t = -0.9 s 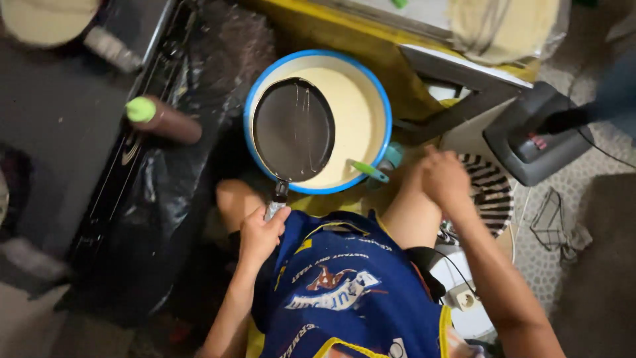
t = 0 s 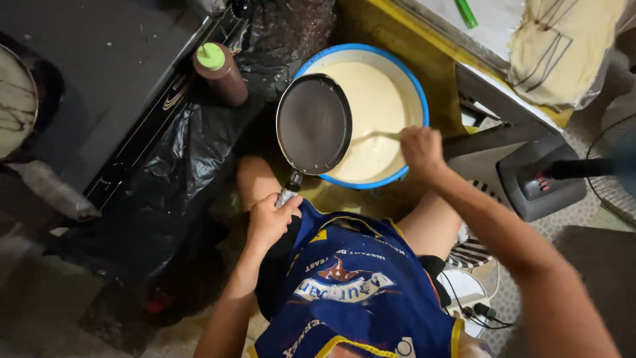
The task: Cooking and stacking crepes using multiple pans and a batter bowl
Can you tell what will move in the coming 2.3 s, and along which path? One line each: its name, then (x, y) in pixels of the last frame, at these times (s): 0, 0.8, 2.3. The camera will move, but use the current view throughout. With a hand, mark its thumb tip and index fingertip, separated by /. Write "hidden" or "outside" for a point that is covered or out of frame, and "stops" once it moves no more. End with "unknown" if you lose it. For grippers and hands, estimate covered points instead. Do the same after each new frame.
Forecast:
small black crepe pan with wrapped handle: (313, 126) (340, 106) (384, 124)
ladle with green handle: (379, 135) (394, 119) (411, 109)
left hand: (299, 198)/(291, 210) (310, 153)/(307, 171) (351, 173)/(340, 187)
right hand: (414, 140)/(409, 144) (450, 162)/(455, 134) (446, 163)/(451, 145)

